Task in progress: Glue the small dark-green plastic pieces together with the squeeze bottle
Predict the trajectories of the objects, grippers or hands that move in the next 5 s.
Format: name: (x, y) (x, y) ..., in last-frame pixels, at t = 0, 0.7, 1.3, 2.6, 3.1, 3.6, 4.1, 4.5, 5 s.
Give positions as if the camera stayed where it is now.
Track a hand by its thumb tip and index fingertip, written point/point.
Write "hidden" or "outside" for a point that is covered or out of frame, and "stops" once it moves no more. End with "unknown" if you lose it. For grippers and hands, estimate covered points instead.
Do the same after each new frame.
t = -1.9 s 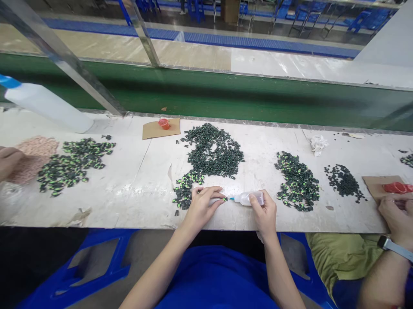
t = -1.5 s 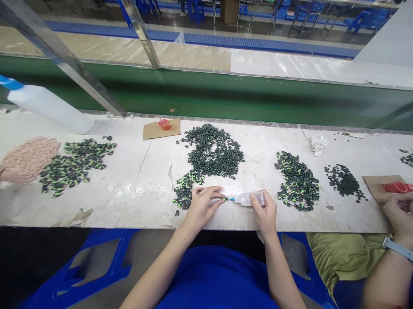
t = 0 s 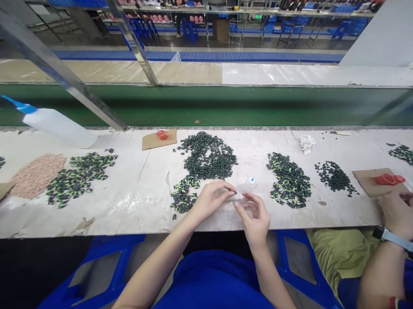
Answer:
small squeeze bottle with blue tip: (249, 185) (249, 185) (249, 185) (249, 185) (249, 185) (249, 185) (247, 190) (248, 195) (240, 197)
small dark and lime-green plastic piece: (220, 201) (220, 202) (223, 202) (227, 207) (243, 206) hidden hidden hidden hidden
small dark-green plastic piece: (236, 193) (232, 198) (225, 202) (228, 207) (244, 205) hidden hidden hidden hidden
left hand: (233, 192)/(237, 194) (217, 202)/(222, 201) (218, 202)/(223, 202) (221, 206)/(228, 206) (222, 207)/(225, 201) (195, 187)/(198, 190) (212, 194)/(214, 196) (216, 200)/(220, 194) (217, 200)/(219, 194)
right hand: (238, 202)/(245, 194) (233, 201)/(229, 194) (225, 204)/(222, 202) (227, 209)/(230, 197) (245, 206)/(248, 197) (246, 192)/(258, 180) (240, 196)/(248, 189) (247, 194)/(247, 196) (239, 194)/(242, 201)

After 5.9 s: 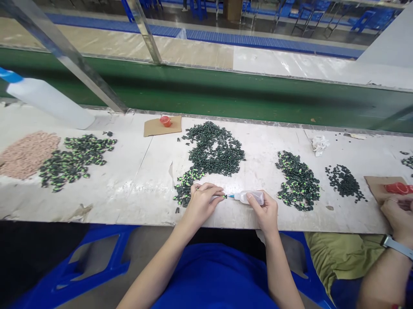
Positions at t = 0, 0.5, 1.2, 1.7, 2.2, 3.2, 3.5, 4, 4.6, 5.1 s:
small squeeze bottle with blue tip: (249, 197) (249, 197) (256, 184) stops
small dark and lime-green plastic piece: (225, 197) (225, 197) (224, 197) (224, 197) (224, 197) (228, 199) (229, 201) (233, 204) (233, 206) (234, 208)
small dark-green plastic piece: hidden hidden hidden hidden (227, 188) (231, 198) (231, 199) (235, 204) (234, 206) (235, 208)
left hand: (221, 197)/(224, 193) (222, 197)/(224, 193) (213, 182)/(216, 181) (211, 174)/(214, 176) (223, 187)/(227, 190) (223, 197)/(228, 199) (225, 199)/(231, 202) (231, 206)/(234, 204) (230, 209)/(234, 206) (230, 210)/(234, 209)
right hand: (248, 194)/(251, 202) (248, 195)/(249, 201) (249, 188)/(262, 182) (248, 200)/(267, 186) (229, 192)/(228, 188) (233, 201)/(229, 199) (232, 202)/(229, 200) (235, 207)/(233, 207) (235, 210)/(235, 203) (234, 210)/(237, 204)

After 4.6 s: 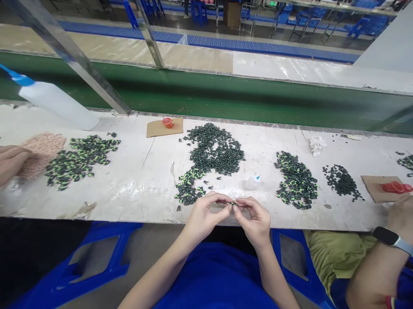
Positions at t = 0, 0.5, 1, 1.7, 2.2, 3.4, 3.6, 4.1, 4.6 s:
small squeeze bottle with blue tip: (252, 183) (252, 183) (252, 183) (253, 187) (262, 196) (247, 196) stops
small dark and lime-green plastic piece: (233, 203) (234, 205) (268, 195) hidden hidden hidden hidden hidden hidden
small dark-green plastic piece: (234, 203) (235, 205) (270, 195) hidden hidden hidden hidden hidden hidden
left hand: (230, 206)/(234, 203) (230, 207)/(234, 206) (207, 184)/(213, 183) (201, 184)/(206, 187) (221, 198)/(225, 196) stops
right hand: (235, 207)/(234, 200) (233, 207)/(236, 201) (271, 197)/(271, 196) (244, 189)/(253, 184) (257, 196)/(256, 191) (243, 193)/(241, 195) stops

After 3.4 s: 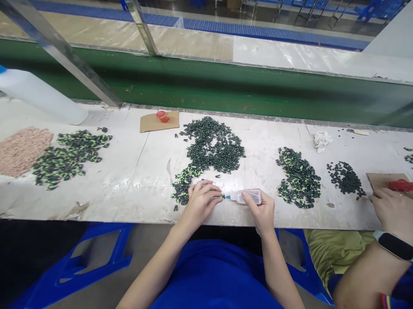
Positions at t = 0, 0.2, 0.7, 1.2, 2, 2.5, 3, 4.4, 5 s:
small squeeze bottle with blue tip: (247, 197) (247, 197) (248, 197) (248, 197) (253, 184) stops
small dark and lime-green plastic piece: (223, 197) (223, 197) (223, 197) (223, 197) (222, 197) (224, 197) (226, 197) (234, 207) hidden
small dark-green plastic piece: hidden hidden hidden hidden hidden (229, 195) (229, 197) (236, 207) hidden
left hand: (221, 197)/(223, 197) (220, 197)/(222, 197) (220, 197)/(222, 197) (220, 197)/(222, 197) (217, 177)/(220, 181) (224, 196)/(229, 197) (222, 197)/(227, 197) (234, 210)/(231, 199) (195, 186)/(198, 186)
right hand: (243, 193)/(241, 195) (243, 193)/(241, 196) (244, 192)/(242, 195) (244, 192)/(243, 196) (247, 193)/(268, 183) (228, 200)/(228, 197) (230, 199)/(229, 198) (238, 211)/(238, 200) (267, 192)/(274, 183)

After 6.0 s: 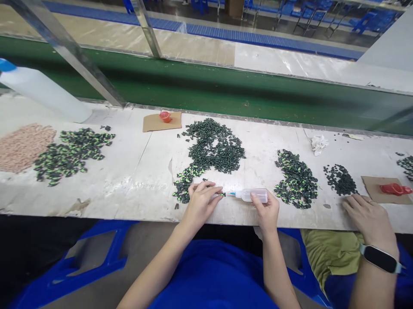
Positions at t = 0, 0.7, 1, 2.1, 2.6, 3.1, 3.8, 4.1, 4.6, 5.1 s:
small squeeze bottle with blue tip: (253, 196) (248, 195) (248, 195) (248, 195) (256, 184) (251, 179) stops
small dark and lime-green plastic piece: (223, 195) (223, 195) (223, 195) (223, 194) (223, 195) (223, 195) (225, 195) (227, 196) (230, 199) (233, 205)
small dark-green plastic piece: hidden hidden hidden hidden hidden hidden (231, 197) (230, 196) (232, 198) (235, 205)
left hand: (219, 195)/(223, 191) (219, 194)/(222, 189) (219, 195)/(222, 189) (219, 194)/(221, 191) (216, 192)/(217, 187) (204, 179)/(208, 182) (221, 194)/(225, 193) (223, 196)/(228, 196) (229, 202)/(231, 201) (231, 208)/(235, 205)
right hand: (252, 192)/(251, 197) (246, 191)/(245, 196) (246, 191)/(245, 196) (246, 191)/(246, 197) (252, 188)/(262, 187) (249, 191)/(263, 190) (233, 197)/(231, 193) (231, 197)/(229, 194) (234, 203)/(231, 201) (235, 208)/(236, 202)

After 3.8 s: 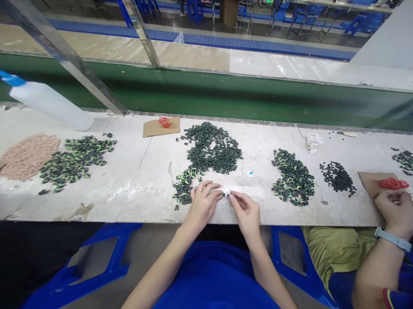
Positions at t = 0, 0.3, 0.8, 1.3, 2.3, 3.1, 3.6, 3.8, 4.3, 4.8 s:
small squeeze bottle with blue tip: (248, 178) (248, 178) (248, 178) (248, 178) (248, 178) (250, 182) (252, 192) (248, 193) stops
small dark and lime-green plastic piece: (223, 195) (226, 196) (228, 198) (230, 203) (265, 192) hidden hidden hidden hidden hidden
small dark-green plastic piece: (228, 196) (227, 195) (229, 197) (232, 203) (267, 192) hidden hidden hidden hidden hidden
left hand: (219, 194)/(223, 193) (221, 195)/(226, 195) (227, 201)/(228, 199) (229, 206)/(232, 202) (189, 182)/(197, 183) (204, 181)/(207, 182) (219, 193)/(223, 188) (220, 192)/(222, 186) (220, 191)/(221, 189) (220, 191)/(221, 190)
right hand: (231, 196)/(229, 193) (229, 196)/(227, 193) (231, 202)/(228, 199) (232, 206)/(233, 200) (267, 193)/(268, 193) (242, 188)/(251, 185) (252, 188)/(250, 190) (247, 188)/(246, 194) stops

